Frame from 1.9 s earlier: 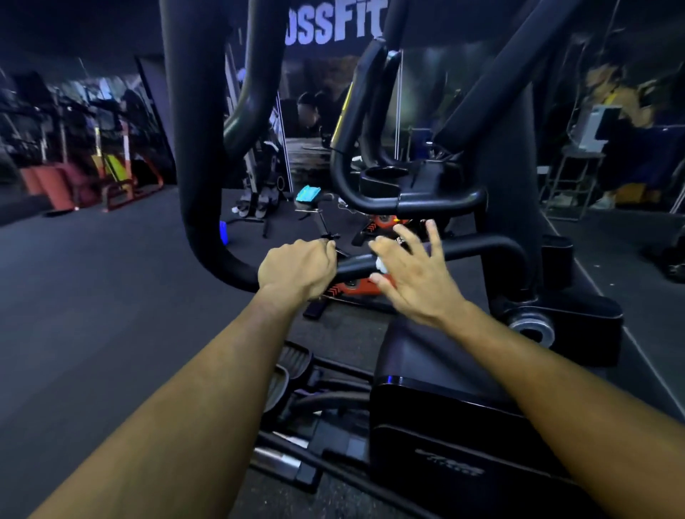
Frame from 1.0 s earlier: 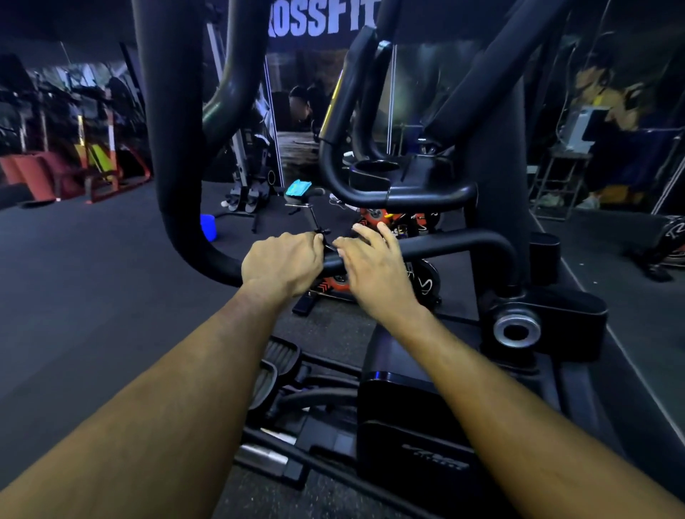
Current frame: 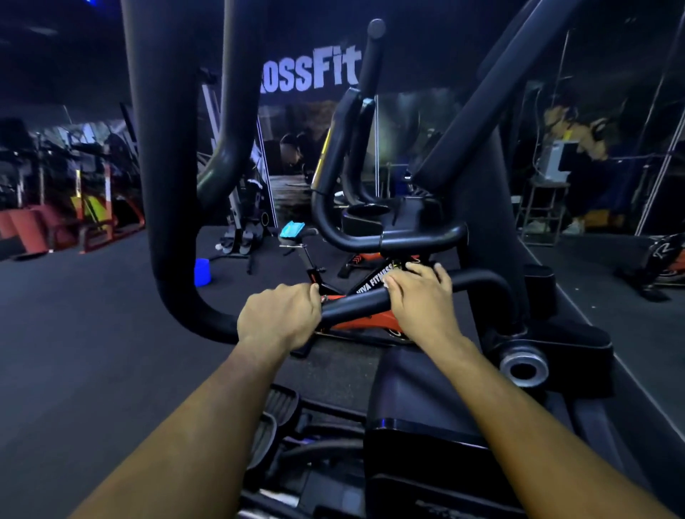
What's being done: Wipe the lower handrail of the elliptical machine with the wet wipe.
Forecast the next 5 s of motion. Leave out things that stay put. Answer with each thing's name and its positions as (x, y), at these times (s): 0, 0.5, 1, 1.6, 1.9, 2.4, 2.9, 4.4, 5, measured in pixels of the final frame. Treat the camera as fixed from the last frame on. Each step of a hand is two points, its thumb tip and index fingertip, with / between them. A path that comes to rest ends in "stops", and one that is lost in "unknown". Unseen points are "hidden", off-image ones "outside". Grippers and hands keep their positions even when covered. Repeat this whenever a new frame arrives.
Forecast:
white wet wipe: hidden hidden hidden (351, 293) (379, 283) (398, 293) (418, 303) hidden (405, 310)
left hand: (316, 282)/(305, 300) (315, 283)/(303, 306) (311, 274)/(308, 271) (314, 279)/(309, 281) (318, 283)/(309, 298) (313, 287)/(311, 277) (311, 291)/(309, 284) (250, 242)/(274, 231) (314, 277)/(317, 278)
right hand: (387, 280)/(380, 283) (394, 287)/(384, 283) (334, 282)/(339, 295) (340, 288)/(363, 314) (384, 282)/(396, 300) (340, 301)/(332, 299) (421, 300)/(411, 293) (324, 307)/(281, 313) (443, 285)/(392, 280)

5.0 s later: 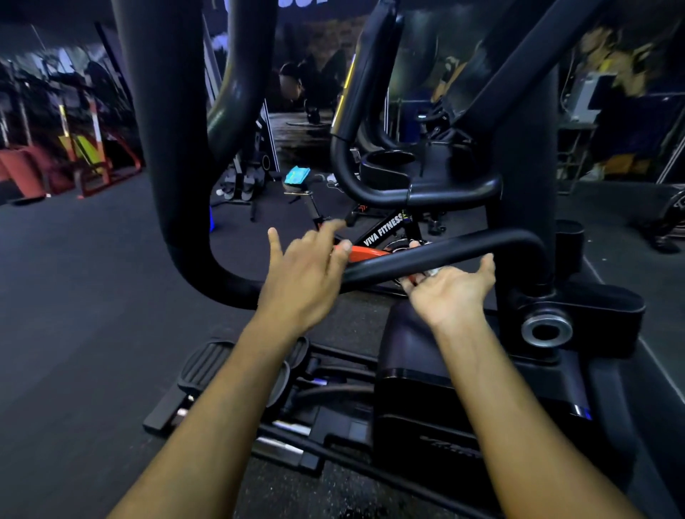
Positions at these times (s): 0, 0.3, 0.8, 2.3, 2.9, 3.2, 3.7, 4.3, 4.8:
white wet wipe: (431, 273) (396, 289) (351, 270) (429, 250) (472, 234) (483, 244) (485, 225) (451, 234) (448, 242)
left hand: (339, 241)/(339, 239) (339, 232)/(338, 220) (335, 231)/(337, 220) (391, 247)/(373, 244) (433, 209)/(423, 215) (425, 224)/(409, 242) (414, 220)/(406, 240) (408, 209)/(399, 230) (401, 215)/(395, 244)
right hand: (475, 248)/(418, 240) (401, 285)/(383, 277) (337, 289)/(353, 253) (440, 246)/(423, 241) (483, 229)/(466, 223) (494, 239)/(474, 227) (493, 220)/(489, 234) (457, 232)/(449, 245) (464, 244)/(444, 236)

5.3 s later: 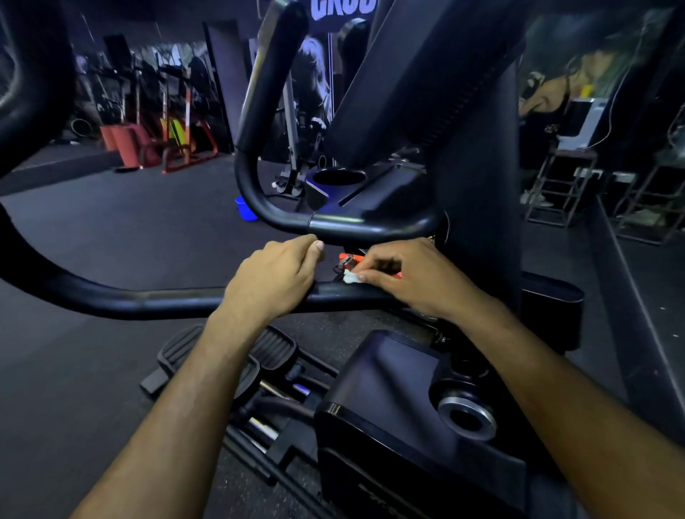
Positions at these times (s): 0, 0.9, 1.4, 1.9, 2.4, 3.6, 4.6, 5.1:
white wet wipe: (352, 276) (318, 289) (200, 295) (386, 278) (372, 277) (476, 321) (329, 272) (469, 342)
left hand: (317, 239)/(314, 260) (247, 234)/(267, 239) (175, 296)/(172, 274) (357, 262)/(352, 265) (372, 239)/(347, 250) (418, 265)/(380, 278) (320, 249)/(343, 256) (325, 259)/(347, 259)
right hand: (360, 280)/(355, 279) (334, 299)/(327, 294) (215, 305)/(209, 301) (401, 279)/(396, 278) (381, 275)/(360, 276) (479, 326)/(474, 319) (326, 294)/(324, 281) (474, 341)/(474, 341)

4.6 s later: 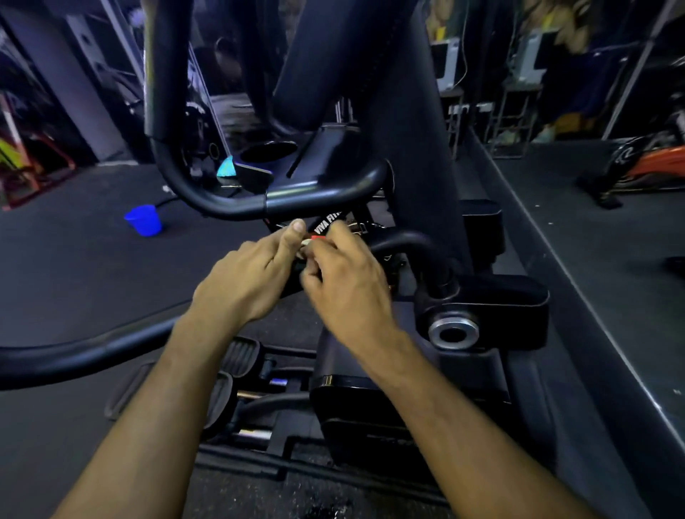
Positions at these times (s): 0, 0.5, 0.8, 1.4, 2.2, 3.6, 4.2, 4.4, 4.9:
white wet wipe: (306, 244) (443, 268) (459, 255) (426, 273) (424, 276) (303, 292) (360, 251) (343, 258) (134, 341)
left hand: (300, 220)/(311, 225) (306, 228)/(318, 226) (303, 234)/(310, 236) (306, 218)/(302, 238) (286, 216)/(288, 246) (156, 228)/(194, 222) (177, 244)/(197, 228) (137, 291)/(151, 257) (20, 395)/(17, 354)
right hand: (311, 266)/(304, 254) (446, 266)/(446, 265) (461, 254)/(460, 254) (409, 226)/(415, 276) (410, 224)/(416, 281) (222, 258)/(285, 303) (376, 254)/(359, 239) (359, 260)/(346, 246) (151, 338)/(130, 328)

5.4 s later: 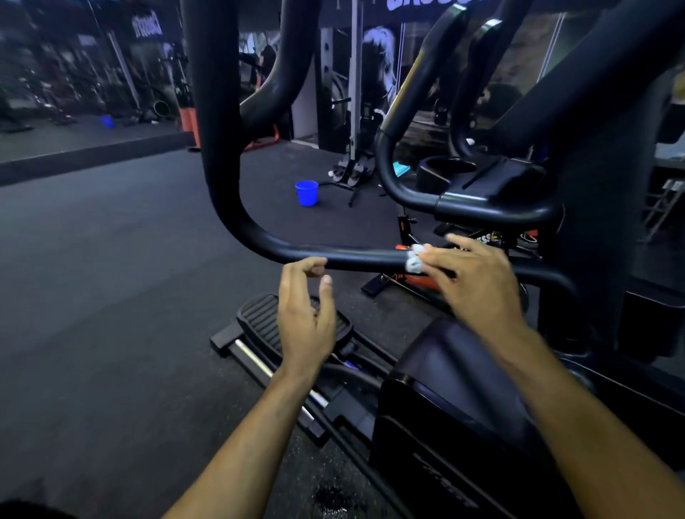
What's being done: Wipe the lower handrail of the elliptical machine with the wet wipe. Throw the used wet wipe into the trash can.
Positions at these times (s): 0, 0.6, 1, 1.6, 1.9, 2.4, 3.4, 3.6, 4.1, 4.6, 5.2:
white wet wipe: (415, 259) (324, 256) (187, 276) (91, 365) (87, 340) (105, 276) (117, 187) (131, 174) (176, 147) (225, 134) (261, 132)
left hand: (321, 277)/(323, 265) (292, 285)/(287, 273) (187, 305)/(180, 286) (89, 365)/(90, 375) (80, 341)/(80, 347) (105, 277)/(107, 276) (116, 188)/(116, 184) (131, 177)/(132, 172) (174, 147)/(177, 146) (222, 135)/(224, 134) (258, 132)/(259, 132)
right hand: (424, 265)/(419, 254) (333, 261)/(333, 259) (203, 275)/(204, 270) (92, 366)/(92, 363) (99, 333)/(95, 330) (107, 272)/(110, 272) (121, 186)/(122, 189) (133, 173)/(134, 174) (176, 144)/(179, 147) (225, 133)/(226, 136) (262, 132)/(262, 132)

